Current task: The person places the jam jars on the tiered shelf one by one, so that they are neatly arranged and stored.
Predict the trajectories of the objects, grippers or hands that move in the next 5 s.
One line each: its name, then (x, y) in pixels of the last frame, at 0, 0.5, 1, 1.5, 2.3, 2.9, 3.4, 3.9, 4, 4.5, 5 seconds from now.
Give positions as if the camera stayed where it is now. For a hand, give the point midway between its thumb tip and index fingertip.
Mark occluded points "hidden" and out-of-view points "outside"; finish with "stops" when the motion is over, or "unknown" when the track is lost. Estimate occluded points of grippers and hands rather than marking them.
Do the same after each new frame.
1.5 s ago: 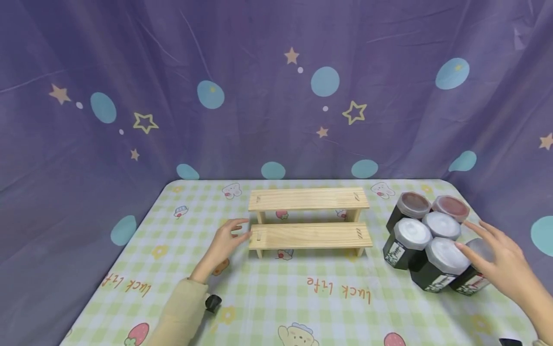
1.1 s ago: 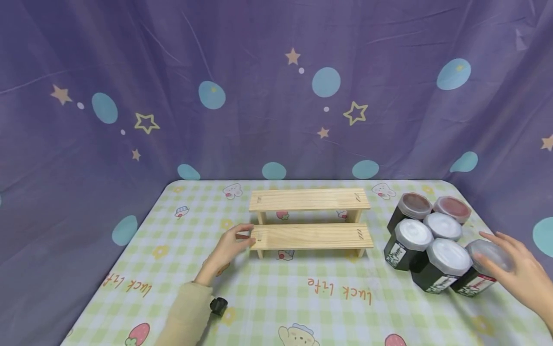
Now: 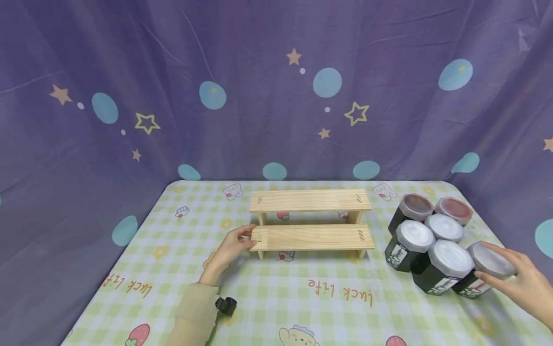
dark jam jar with white lid and red-white label: (482, 269) (482, 270) (483, 270) (490, 261) (497, 239) (482, 214) (442, 197) (403, 189) (396, 188) (368, 184) (334, 184)
right hand: (473, 253) (473, 254) (475, 259) (486, 251) (493, 222) (473, 196) (433, 184) (394, 176) (388, 175) (359, 172) (323, 171)

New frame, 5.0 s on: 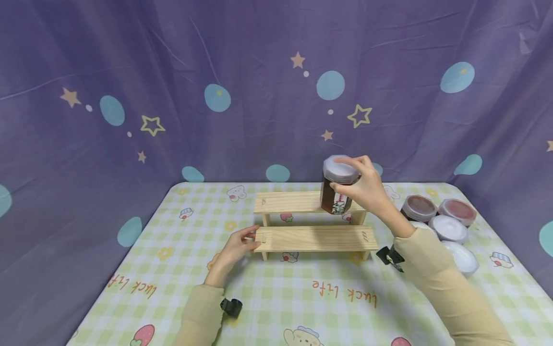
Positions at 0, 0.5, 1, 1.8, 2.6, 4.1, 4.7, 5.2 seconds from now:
dark jam jar with white lid and red-white label: (339, 185) (308, 185) (290, 184) (280, 183) stops
right hand: (327, 172) (295, 173) (276, 172) (266, 171) (269, 173) (320, 198) (356, 212) (390, 219)

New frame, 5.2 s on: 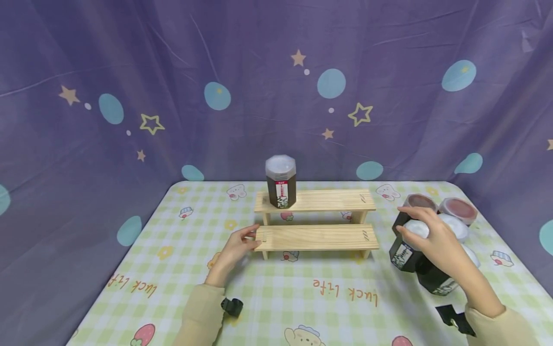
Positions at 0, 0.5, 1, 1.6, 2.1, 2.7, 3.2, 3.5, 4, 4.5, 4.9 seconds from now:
dark jam jar with white lid and purple-white label: (447, 269) (447, 269) (447, 269) (447, 269) (447, 269) (447, 267) (447, 268) (447, 267) (449, 270) (460, 268) (462, 264)
right hand: (391, 218) (413, 230) (434, 240) (443, 249) (443, 253) (443, 253) (441, 253) (441, 254) (442, 256) (456, 252) (461, 247)

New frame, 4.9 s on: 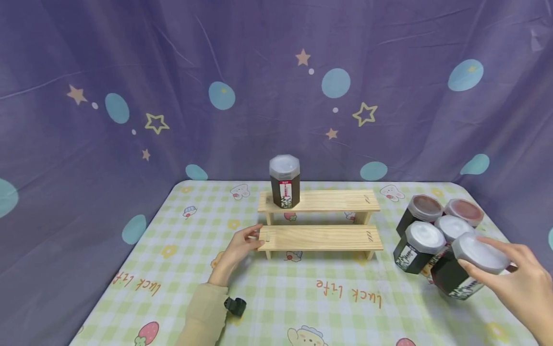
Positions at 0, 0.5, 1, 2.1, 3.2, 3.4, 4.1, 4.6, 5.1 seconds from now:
dark jam jar with white lid and purple-white label: (468, 266) (456, 259) (433, 247) (383, 217) (343, 194) (337, 190) (323, 183) stops
right hand: (467, 248) (454, 241) (428, 231) (376, 201) (332, 177) (326, 175) (311, 168) stops

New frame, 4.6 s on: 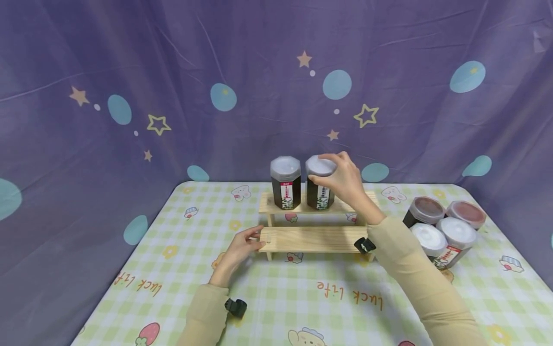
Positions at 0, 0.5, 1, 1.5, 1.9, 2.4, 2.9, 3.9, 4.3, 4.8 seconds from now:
right hand: (308, 167) (308, 168) (309, 169) (314, 171) (326, 175) (340, 185) (362, 196) (399, 219) (407, 223) (415, 228)

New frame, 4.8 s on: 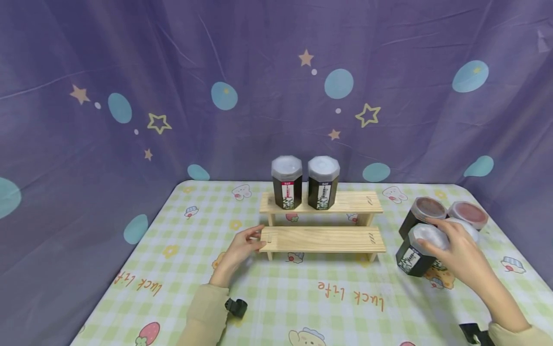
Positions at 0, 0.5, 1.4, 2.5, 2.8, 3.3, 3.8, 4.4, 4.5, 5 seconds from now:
dark jam jar with white lid and green-white label: (422, 250) (421, 250) (421, 250) (421, 251) (417, 249) (417, 236) (412, 221) (399, 204) (395, 201) (378, 191)
right hand: (417, 229) (417, 232) (411, 237) (410, 239) (408, 236) (408, 221) (404, 206) (389, 189) (385, 186) (367, 179)

